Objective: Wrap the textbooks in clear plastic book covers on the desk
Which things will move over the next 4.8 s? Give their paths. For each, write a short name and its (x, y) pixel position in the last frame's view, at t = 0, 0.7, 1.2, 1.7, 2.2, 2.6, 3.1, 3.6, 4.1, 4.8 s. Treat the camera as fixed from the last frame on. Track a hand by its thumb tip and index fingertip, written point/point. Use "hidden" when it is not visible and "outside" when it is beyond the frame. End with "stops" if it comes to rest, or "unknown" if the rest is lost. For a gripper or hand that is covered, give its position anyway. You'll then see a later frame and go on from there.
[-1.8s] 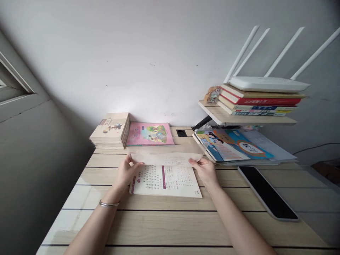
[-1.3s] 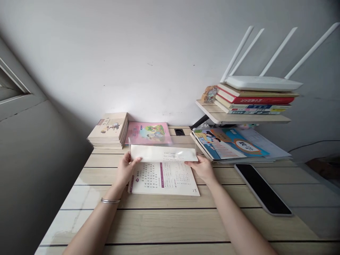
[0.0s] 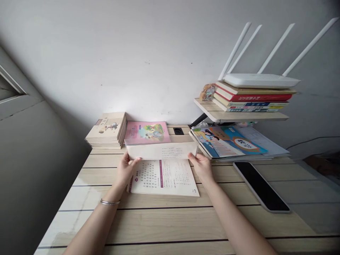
left hand: (140, 158)/(137, 153) (139, 156)/(136, 156) (139, 156)/(137, 154) (137, 154)/(138, 153) (139, 155)/(138, 154) (138, 154)/(137, 157) (138, 154)/(133, 161) (138, 157)/(137, 159) (135, 173)/(143, 164) (148, 190)/(148, 173)
right hand: (188, 154)/(185, 155) (186, 155)/(185, 153) (187, 155)/(187, 154) (190, 152)/(193, 160) (188, 154)/(188, 156) (188, 153)/(191, 161) (187, 152)/(191, 161) (188, 156)/(190, 160) (194, 173)/(182, 172) (180, 189)/(179, 171)

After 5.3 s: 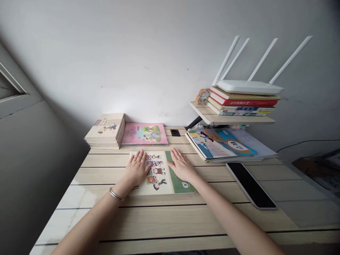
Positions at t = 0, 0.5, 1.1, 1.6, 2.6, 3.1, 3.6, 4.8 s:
green and white textbook in clear plastic cover: (160, 171) (158, 172) (158, 177) (156, 182) (158, 150) (164, 176) (159, 178) (159, 176)
left hand: (150, 165)/(147, 153) (131, 153)/(131, 150) (150, 158)/(145, 155) unknown
right hand: (165, 162)/(168, 151) (160, 194)/(152, 179) (162, 202)/(153, 193) (178, 197)/(169, 185) (174, 144)/(172, 140) (170, 155)/(170, 159) (175, 161)/(180, 165) (179, 175)/(184, 180)

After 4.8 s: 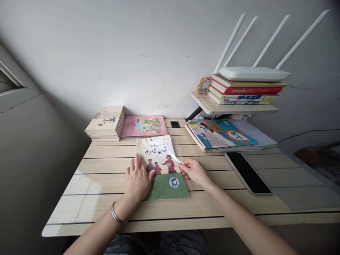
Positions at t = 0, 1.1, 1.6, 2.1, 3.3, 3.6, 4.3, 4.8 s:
left hand: (153, 170)/(145, 158) (147, 204)/(151, 183) (153, 201)/(156, 181) (156, 191)/(153, 170) (161, 179)/(154, 160) (148, 172)/(151, 162) (146, 150)/(142, 148) (141, 149)/(138, 146)
right hand: (178, 164)/(182, 168) (184, 181)/(191, 190) (186, 180)/(192, 189) (184, 180)/(192, 187) (134, 154)/(130, 148) (161, 139)/(162, 135) (173, 162)/(180, 156) (173, 160)/(173, 154)

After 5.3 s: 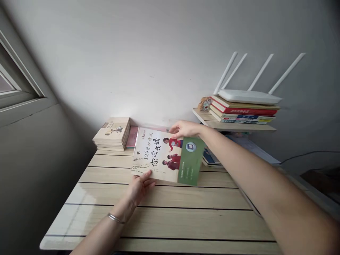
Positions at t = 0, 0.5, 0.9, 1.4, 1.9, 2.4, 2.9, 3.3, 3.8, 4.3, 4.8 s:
green and white textbook in clear plastic cover: (168, 156) (160, 153) (160, 151) (161, 152) (161, 160) (161, 168) (161, 170) (160, 163) stops
left hand: (150, 170)/(149, 170) (140, 161)/(135, 152) (138, 155)/(135, 148) (136, 134)/(140, 136) (138, 164)/(139, 161) (155, 184)/(163, 173) (153, 189)/(161, 176) (152, 179)/(159, 168) (151, 180)/(158, 169) (151, 182)/(156, 172) (148, 184)/(154, 174)
right hand: (171, 141)/(168, 137) (159, 141)/(157, 136) (162, 135)/(162, 136) (169, 141)/(167, 145) (173, 186)/(165, 185) (177, 191)/(176, 194) (176, 142)/(178, 147) (173, 137)/(175, 142) (177, 169)/(172, 165) (183, 205)/(177, 195) (189, 214)/(177, 209)

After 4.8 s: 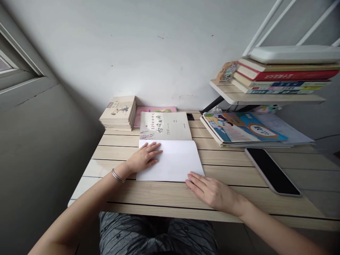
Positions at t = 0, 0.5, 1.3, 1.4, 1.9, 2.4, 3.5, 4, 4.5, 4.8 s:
left hand: (156, 161)/(162, 153) (143, 184)/(149, 175) (141, 176)/(140, 180) (141, 175)/(140, 180) (140, 181)/(143, 182) (140, 194)/(148, 185) (145, 169)/(140, 169) (143, 166)/(139, 167) (142, 168)/(141, 167) (146, 170)/(148, 164)
right hand: (197, 187)/(185, 183) (195, 187)/(186, 184) (193, 175)/(193, 181) (192, 175)/(193, 181) (201, 183)/(198, 186) (207, 192)/(196, 183) (209, 168)/(209, 166) (211, 169)/(207, 164) (216, 165)/(214, 163) (185, 177)/(180, 174)

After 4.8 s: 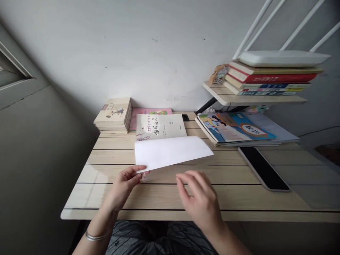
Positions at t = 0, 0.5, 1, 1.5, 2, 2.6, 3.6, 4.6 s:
thin clear adhesive backing strip: hidden (179, 159) (180, 158) (180, 159) (183, 160) (219, 165) hidden hidden
left hand: (144, 174)/(145, 168) (147, 175)/(143, 169) (149, 175)/(145, 169) (150, 175)/(144, 170) (151, 175)/(144, 171) (138, 180)/(136, 174) (138, 184)/(137, 176) (134, 181)/(136, 174)
right hand: (183, 179)/(178, 176) (153, 180)/(149, 180) (156, 178)/(152, 181) (155, 181)/(153, 177) (159, 180)/(155, 180) (234, 161)/(232, 161) (278, 114)/(281, 127) (201, 176)/(190, 172)

